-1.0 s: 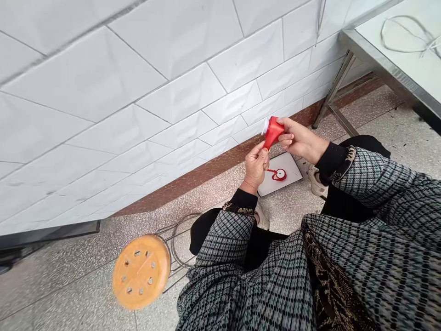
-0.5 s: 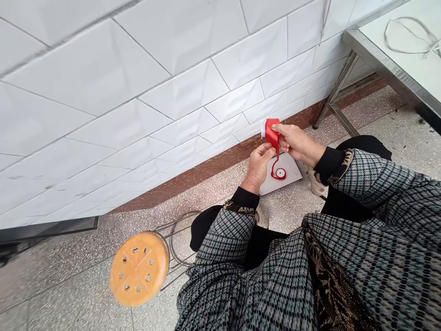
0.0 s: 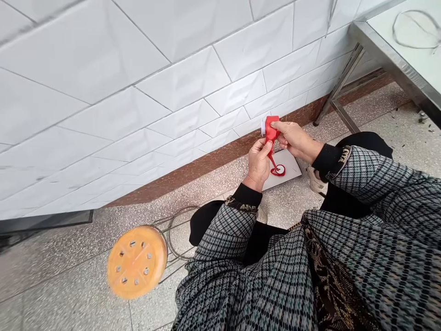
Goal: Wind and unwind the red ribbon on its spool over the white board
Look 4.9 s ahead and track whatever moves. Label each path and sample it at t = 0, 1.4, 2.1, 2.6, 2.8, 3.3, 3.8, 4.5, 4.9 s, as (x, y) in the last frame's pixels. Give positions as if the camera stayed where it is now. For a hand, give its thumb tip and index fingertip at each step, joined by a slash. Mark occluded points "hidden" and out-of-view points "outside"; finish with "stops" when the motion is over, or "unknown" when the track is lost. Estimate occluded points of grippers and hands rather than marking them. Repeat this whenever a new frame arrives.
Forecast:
red ribbon roll on white spool: (271, 127) (272, 136) (271, 132) (275, 126) (275, 125) (276, 127) (277, 127) (277, 130) (275, 135)
left hand: (273, 137)/(269, 141) (276, 147)/(258, 125) (273, 138)/(263, 126) (269, 138)/(267, 143) (271, 142)/(271, 146) (270, 141)/(268, 143) (269, 138)/(267, 146) (277, 145)/(277, 154) (277, 145)/(262, 131)
right hand: (270, 124)/(277, 129) (272, 128)/(274, 128) (269, 130)/(275, 134) (274, 120)/(282, 123) (275, 119)/(282, 121) (275, 121)/(282, 124) (276, 120)/(282, 123) (278, 124)/(283, 123) (275, 129)/(279, 127)

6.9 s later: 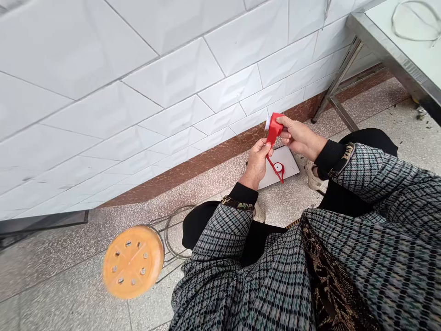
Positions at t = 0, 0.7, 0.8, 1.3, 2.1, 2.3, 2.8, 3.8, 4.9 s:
red ribbon roll on white spool: (275, 125) (272, 132) (272, 134) (272, 141) (272, 130) (276, 128) (274, 131) (274, 137) (274, 139)
left hand: (273, 139)/(271, 144) (273, 143)/(265, 134) (274, 145)/(260, 125) (275, 157)/(265, 126) (276, 140)/(271, 136) (277, 141)/(275, 147) (279, 144)/(273, 152) (279, 145)/(273, 134) (278, 152)/(263, 125)
right hand: (274, 118)/(282, 121) (273, 125)/(277, 123) (272, 128)/(276, 126) (274, 133)/(275, 132) (269, 129)/(277, 130) (273, 121)/(281, 123) (275, 125)/(279, 123) (269, 130)/(275, 132) (272, 131)/(276, 130)

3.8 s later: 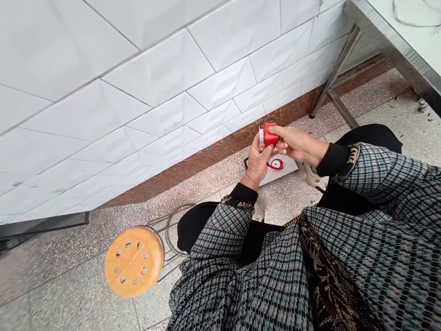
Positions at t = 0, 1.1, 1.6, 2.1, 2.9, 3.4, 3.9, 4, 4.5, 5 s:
red ribbon roll on white spool: (269, 135) (269, 137) (266, 133) (270, 124) (259, 109) (262, 95) (346, 20) (346, 18) (294, 48) (254, 89)
left hand: (274, 144)/(269, 132) (274, 150)/(257, 123) (267, 140)/(262, 130) (269, 137)/(266, 139) (263, 124)/(260, 129) (262, 132)/(261, 136) (250, 182)/(251, 181) (223, 165)/(224, 161) (192, 150)/(185, 148) (255, 104)/(259, 108)
right hand: (264, 128)/(270, 130) (266, 128)/(271, 128) (264, 126)/(269, 131) (266, 116)/(276, 120) (258, 112)/(264, 119) (256, 82)/(269, 95) (359, 20)/(363, 26) (358, 20)/(361, 26) (296, 35)/(306, 67) (247, 88)/(255, 100)

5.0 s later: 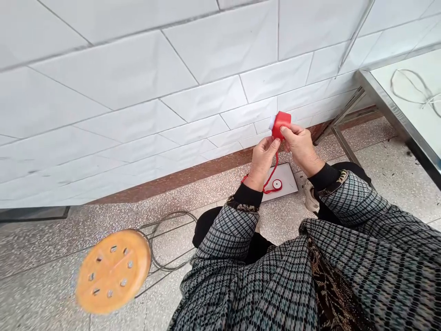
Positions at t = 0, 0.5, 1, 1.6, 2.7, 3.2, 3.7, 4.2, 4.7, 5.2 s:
red ribbon roll on white spool: (281, 125) (279, 126) (279, 128) (280, 133) (280, 147) (288, 134) (284, 140) (280, 147) (289, 134) (283, 144)
left hand: (281, 137)/(280, 139) (278, 143)/(274, 143) (278, 141)/(275, 143) (279, 141)/(277, 147) (285, 160)/(274, 135) (285, 147)/(281, 149) (282, 149)/(279, 151) (280, 158)/(272, 136) (284, 149)/(281, 155) (283, 154)/(271, 138)
right hand: (276, 124)/(280, 133) (277, 130)/(274, 133) (277, 130)/(281, 138) (280, 128)/(287, 134) (281, 137)/(284, 141) (283, 127)/(295, 138) (286, 132)/(289, 133) (281, 137)/(285, 141) (289, 126)/(295, 132) (285, 138)/(289, 138)

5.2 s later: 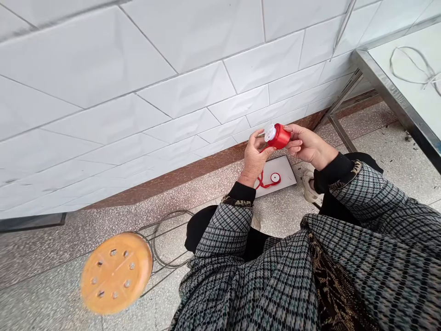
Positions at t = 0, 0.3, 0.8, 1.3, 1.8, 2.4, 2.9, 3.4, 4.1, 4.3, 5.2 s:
red ribbon roll on white spool: (278, 136) (276, 141) (286, 126) (277, 137) (274, 137) (277, 136) (272, 139) (280, 131) (279, 137) (277, 142) (281, 138)
left hand: (278, 147)/(265, 131) (277, 155)/(268, 129) (281, 141)/(278, 148) (279, 147)/(267, 134) (276, 143)/(269, 131) (279, 145)/(272, 154) (276, 146)/(266, 132) (277, 145)/(273, 148) (279, 147)/(272, 146) (281, 156)/(271, 133) (282, 152)/(272, 134)
right hand: (279, 130)/(283, 129) (277, 132)/(282, 134) (281, 117)/(292, 124) (278, 130)/(281, 129) (273, 131)/(280, 136) (279, 129)/(281, 130) (272, 133)/(278, 137) (275, 123)/(286, 131) (280, 129)/(283, 130) (277, 135)/(281, 135) (280, 128)/(284, 130)

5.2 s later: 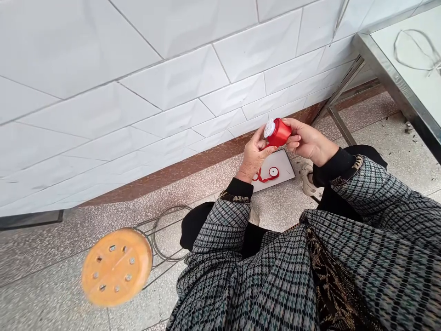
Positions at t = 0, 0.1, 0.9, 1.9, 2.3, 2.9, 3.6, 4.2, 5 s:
red ribbon roll on white spool: (278, 131) (279, 131) (276, 140) (273, 135) (278, 131) (271, 140) (278, 134) (271, 139) (262, 132)
left hand: (279, 145)/(268, 127) (278, 146)/(266, 125) (276, 157)/(268, 128) (279, 142)/(271, 137) (277, 145)/(269, 150) (277, 152)/(272, 136) (278, 147)/(271, 136) (276, 151)/(270, 136) (266, 147)/(245, 126)
right hand: (277, 120)/(281, 123) (279, 120)/(281, 121) (275, 130)/(278, 132) (270, 129)/(279, 135) (278, 119)/(284, 123) (271, 131)/(277, 135) (276, 125)/(280, 127) (269, 130)/(274, 135) (264, 124)/(266, 126)

